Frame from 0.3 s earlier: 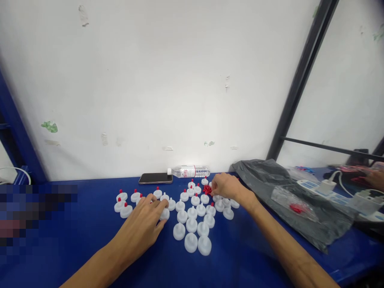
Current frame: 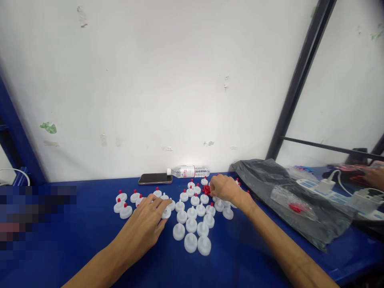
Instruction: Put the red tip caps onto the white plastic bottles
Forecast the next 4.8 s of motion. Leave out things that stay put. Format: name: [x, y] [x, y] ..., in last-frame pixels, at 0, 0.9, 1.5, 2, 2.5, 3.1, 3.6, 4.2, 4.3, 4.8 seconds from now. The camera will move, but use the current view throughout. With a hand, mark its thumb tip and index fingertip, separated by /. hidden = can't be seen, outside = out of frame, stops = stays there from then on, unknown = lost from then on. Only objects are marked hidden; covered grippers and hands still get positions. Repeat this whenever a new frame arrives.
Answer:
white plastic nozzle lid: [166, 212] [166, 209] [169, 201] [167, 208] [189, 181] [200, 182] hidden hidden hidden hidden
white plastic nozzle lid: [171, 205] [171, 205] [171, 205] [171, 205] [171, 205] [171, 205] [168, 214] [168, 212] [168, 210] [166, 206]
small red tip cap: hidden [182, 198] [174, 199] [182, 185] [188, 175] [200, 177] hidden hidden hidden hidden
small red tip cap: hidden hidden hidden hidden hidden hidden hidden [202, 178] [197, 178] [171, 201]
left hand: [162, 214]/[173, 205] [168, 212]/[173, 203] [174, 204]/[173, 192] [173, 211]/[176, 206] [165, 201]/[168, 199] [165, 214]/[174, 204] [166, 216]/[176, 205] [166, 214]/[176, 204] [166, 213]/[175, 205] [168, 211]/[173, 203]
right hand: [214, 194]/[214, 193] [180, 203]/[181, 200] [172, 203]/[173, 201] [166, 219]/[167, 216] [189, 176]/[189, 176] [201, 179]/[200, 178] [205, 184]/[204, 186] [203, 179]/[201, 180] [199, 180]/[197, 178] [173, 203]/[170, 201]

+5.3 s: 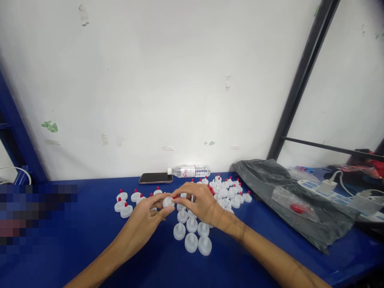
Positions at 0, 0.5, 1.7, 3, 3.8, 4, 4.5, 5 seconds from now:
white plastic nozzle lid: [169, 203] [169, 203] [195, 180] [184, 205] stops
white plastic nozzle lid: [166, 198] [166, 198] [166, 198] [164, 201] [166, 205] stops
small red tip cap: [173, 199] hidden [194, 173] [184, 197] stops
left hand: [175, 204]/[176, 196] [174, 203]/[178, 197] [162, 213]/[170, 193] [167, 205]/[169, 196] [171, 208]/[171, 199] stops
right hand: [174, 201]/[170, 199] [170, 211]/[167, 208] [194, 175]/[192, 175] [184, 199]/[182, 197] [211, 191]/[207, 193] [210, 189]/[207, 191] [214, 193]/[210, 195] [202, 177]/[198, 174]

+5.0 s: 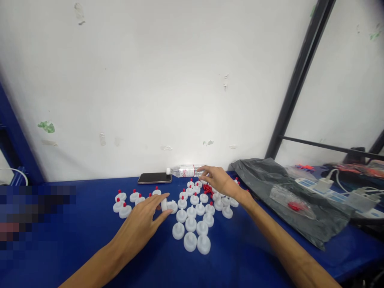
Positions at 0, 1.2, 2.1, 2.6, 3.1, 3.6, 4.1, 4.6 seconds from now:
white plastic nozzle lid: [165, 205] [166, 201] [164, 205] [193, 183] [186, 193] [172, 212] stops
white plastic nozzle lid: [173, 207] [173, 207] [173, 207] [173, 207] [168, 217] [145, 180] [157, 190] [162, 199]
small red tip cap: [199, 175] [172, 197] [185, 183] [190, 177] [182, 190] [172, 205] stops
left hand: [170, 208]/[169, 194] [173, 203]/[171, 193] [173, 208]/[174, 196] [166, 216]/[175, 203] [168, 218]/[170, 213] [145, 181]/[148, 169] [159, 193]/[159, 182] [166, 202]/[165, 191]
right hand: [201, 176]/[197, 174] [172, 199]/[171, 198] [165, 214]/[164, 214] [190, 178]/[189, 177] [183, 187]/[182, 188] [170, 208]/[172, 206] [171, 206]/[173, 205] [209, 185]/[207, 186]

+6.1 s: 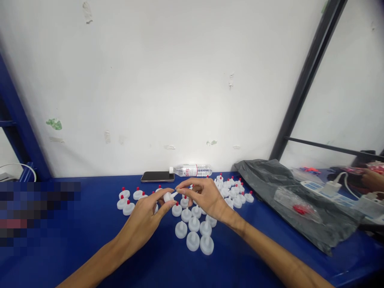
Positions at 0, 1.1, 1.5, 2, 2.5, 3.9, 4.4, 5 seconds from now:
white plastic nozzle lid: [169, 198] [167, 207] [170, 218] [169, 223] stops
white plastic nozzle lid: [181, 230] [181, 230] [181, 230] [181, 230] [181, 229] [175, 207] [176, 205] [170, 206]
small red tip cap: [178, 191] [174, 204] [172, 209] [168, 216] stops
left hand: [174, 199]/[175, 192] [178, 209]/[180, 202] [170, 202]/[173, 198] [175, 218]/[179, 214] [179, 237]/[183, 224] [176, 208]/[176, 200] [176, 202]/[181, 194] [176, 215]/[179, 197]
right hand: [179, 192]/[176, 192] [172, 211]/[165, 212] [169, 215]/[170, 211] [207, 182]/[207, 183] [219, 197]/[217, 198] [176, 198]/[173, 200] [175, 203]/[173, 200] [172, 213]/[168, 215]

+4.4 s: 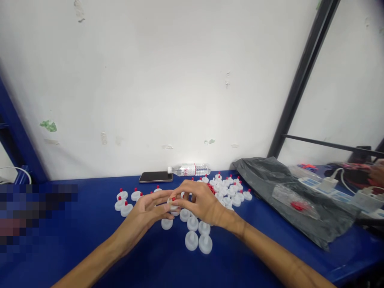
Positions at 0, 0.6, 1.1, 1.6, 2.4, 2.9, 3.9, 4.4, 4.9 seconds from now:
white plastic nozzle lid: [174, 206] [168, 206] [168, 205] [182, 197] [198, 187] [198, 187] [198, 188] [198, 188] hidden
white plastic nozzle lid: [185, 215] [185, 215] [185, 215] [185, 215] [185, 215] [180, 211] [169, 196] [168, 197] [169, 200]
small red tip cap: [173, 198] hidden hidden hidden [196, 181] [196, 182] [198, 183] [198, 183] hidden
small red tip cap: hidden hidden hidden hidden hidden hidden hidden [206, 180] [179, 195]
left hand: [173, 202]/[178, 194] [174, 215]/[177, 197] [175, 212]/[177, 197] [170, 204]/[173, 204] [162, 204]/[166, 199] [175, 217]/[179, 204] [172, 201]/[171, 187] [170, 202]/[171, 190] [169, 205]/[172, 191]
right hand: [172, 203]/[170, 200] [170, 213]/[166, 215] [171, 212]/[166, 214] [174, 203]/[171, 202] [194, 181]/[195, 185] [180, 207]/[180, 206] [215, 191]/[216, 190] [209, 179]/[208, 181] [179, 195]/[178, 197]

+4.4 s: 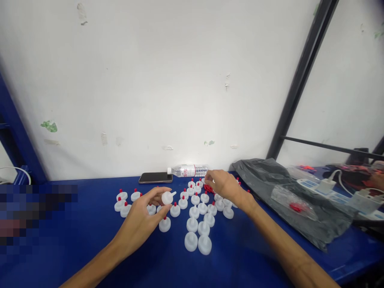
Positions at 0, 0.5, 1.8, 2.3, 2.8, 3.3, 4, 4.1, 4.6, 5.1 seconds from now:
white plastic nozzle lid: [167, 198] [169, 200] [168, 200] [167, 204] [180, 210] [181, 222] [176, 223] stops
white plastic nozzle lid: [192, 224] [192, 224] [192, 224] [192, 224] [192, 224] [192, 224] [177, 212] [173, 212] [167, 207] [167, 206]
small red tip cap: [206, 181] [179, 195] hidden hidden [179, 201] [179, 214] [177, 215] stops
left hand: [169, 203]/[171, 191] [169, 206]/[171, 192] [175, 206]/[176, 191] [176, 210]/[177, 196] [165, 207]/[174, 196] [168, 211]/[178, 207] [178, 225]/[183, 205] [177, 218]/[180, 203] [174, 211]/[178, 196] [172, 211]/[177, 195]
right hand: [209, 180]/[208, 182] [179, 195]/[177, 197] [174, 206]/[169, 205] [173, 209]/[167, 211] [180, 205]/[180, 204] [180, 217]/[180, 215] [179, 212]/[179, 209] [182, 199]/[182, 201] [214, 189]/[211, 190] [204, 182]/[203, 183]

